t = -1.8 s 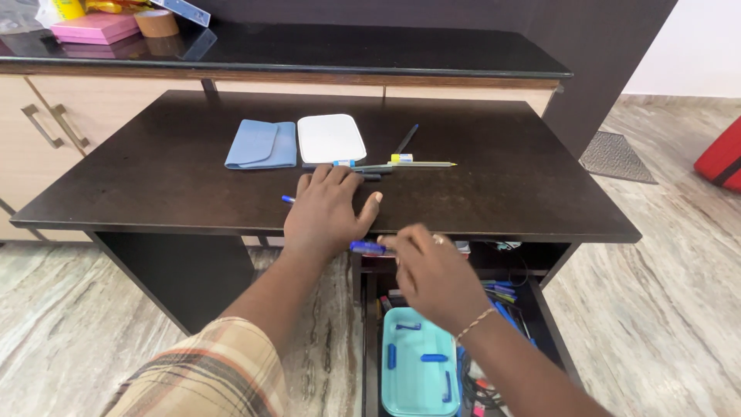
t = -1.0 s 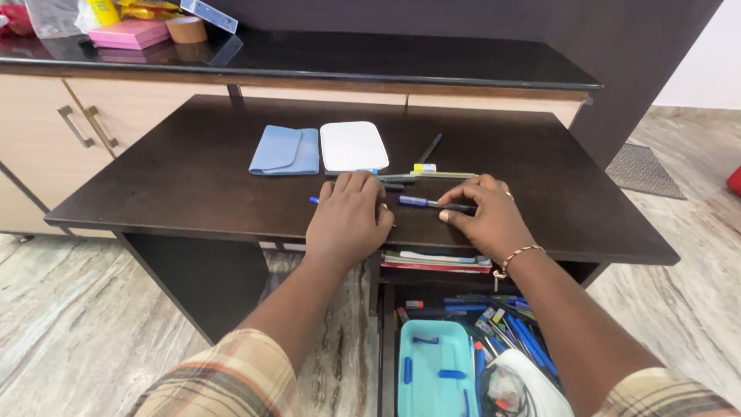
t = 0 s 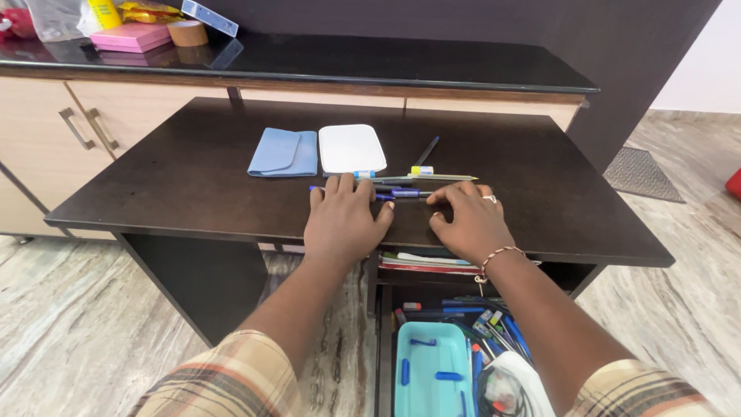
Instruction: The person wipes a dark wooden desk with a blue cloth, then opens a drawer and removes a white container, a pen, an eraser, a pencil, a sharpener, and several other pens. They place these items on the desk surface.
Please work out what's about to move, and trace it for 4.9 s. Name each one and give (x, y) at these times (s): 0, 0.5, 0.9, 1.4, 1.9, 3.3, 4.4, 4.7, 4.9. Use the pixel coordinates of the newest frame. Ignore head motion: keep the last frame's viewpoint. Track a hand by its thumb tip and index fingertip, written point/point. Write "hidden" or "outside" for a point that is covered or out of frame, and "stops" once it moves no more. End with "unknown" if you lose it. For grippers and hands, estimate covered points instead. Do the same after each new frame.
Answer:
ballpoint pen with translucent blue cap: (426, 195) (420, 185) (420, 175) (438, 176) stops
uncapped blue ballpoint pen: (351, 193) (353, 184) (353, 173) (377, 180) (358, 175) stops
left hand: (390, 208)/(368, 198) (393, 213)/(367, 185) (400, 204)/(371, 174) (389, 187)/(372, 190) (389, 197)/(376, 202) (425, 364)/(435, 347) (406, 372)/(410, 366) (407, 379)/(412, 370) (407, 382)/(415, 379)
right hand: (435, 219)/(434, 204) (423, 204)/(430, 191) (419, 199)/(426, 186) (440, 201)/(443, 197) (448, 229)/(446, 207) (445, 236)/(445, 209) stops

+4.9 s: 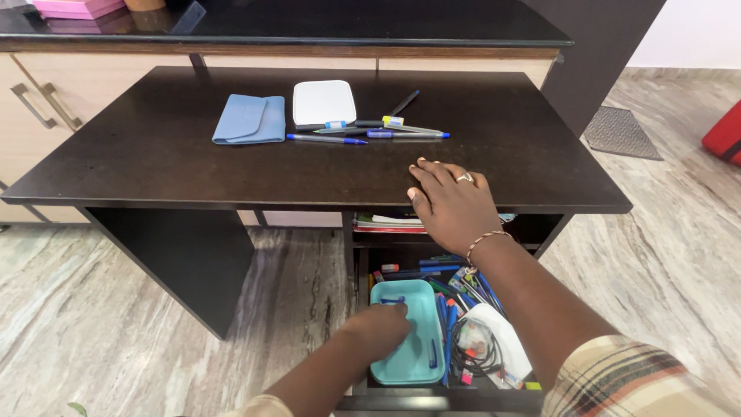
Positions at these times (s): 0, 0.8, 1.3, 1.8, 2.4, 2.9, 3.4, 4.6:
solid blue pen cap: hidden (323, 161) (324, 164) (320, 163) (321, 143) stops
solid blue pen cap: hidden (326, 164) (340, 159) (354, 156) (353, 153) (356, 140) stops
left hand: (388, 339)/(396, 336) (338, 167)/(328, 156) (340, 168)/(324, 145) (327, 167)/(321, 155) (330, 163)/(330, 157) (333, 166)/(329, 153) (333, 162)/(330, 157) (336, 161)/(324, 159)
right hand: (416, 194)/(416, 169) (418, 195)/(418, 169) (368, 183)/(363, 144) (355, 173)/(354, 154) (352, 181)/(360, 156) (351, 180)/(358, 150) (370, 226)/(358, 192) (397, 323)/(394, 304)

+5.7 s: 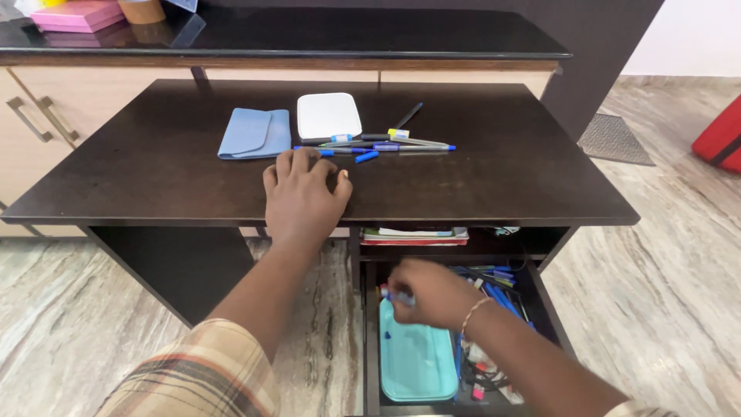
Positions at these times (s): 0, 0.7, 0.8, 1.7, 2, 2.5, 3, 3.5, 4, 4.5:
translucent blue pen cap: (401, 297) (375, 177) (377, 178) (370, 165) (368, 167) (364, 161) (360, 155) stops
translucent blue pen cap: (405, 300) (382, 188) (382, 186) (404, 164) (404, 169) (398, 163) (393, 156) (388, 152) stops
left hand: (343, 176)/(330, 172) (347, 179)/(335, 173) (350, 182)/(338, 175) (362, 169)/(367, 161) (367, 174)/(371, 164) (376, 178)/(366, 161) (366, 170)/(358, 167) (369, 204)/(358, 173) (404, 252)/(404, 227) (422, 332)/(419, 302)
right hand: (398, 312)/(399, 297) (373, 192)/(374, 180) (378, 194)/(377, 183) (400, 169)/(399, 157) (402, 176)/(402, 163) (385, 185)/(391, 161) (385, 185)/(391, 164) (390, 218)/(396, 182) (431, 261)/(423, 230) (468, 329)/(471, 294)

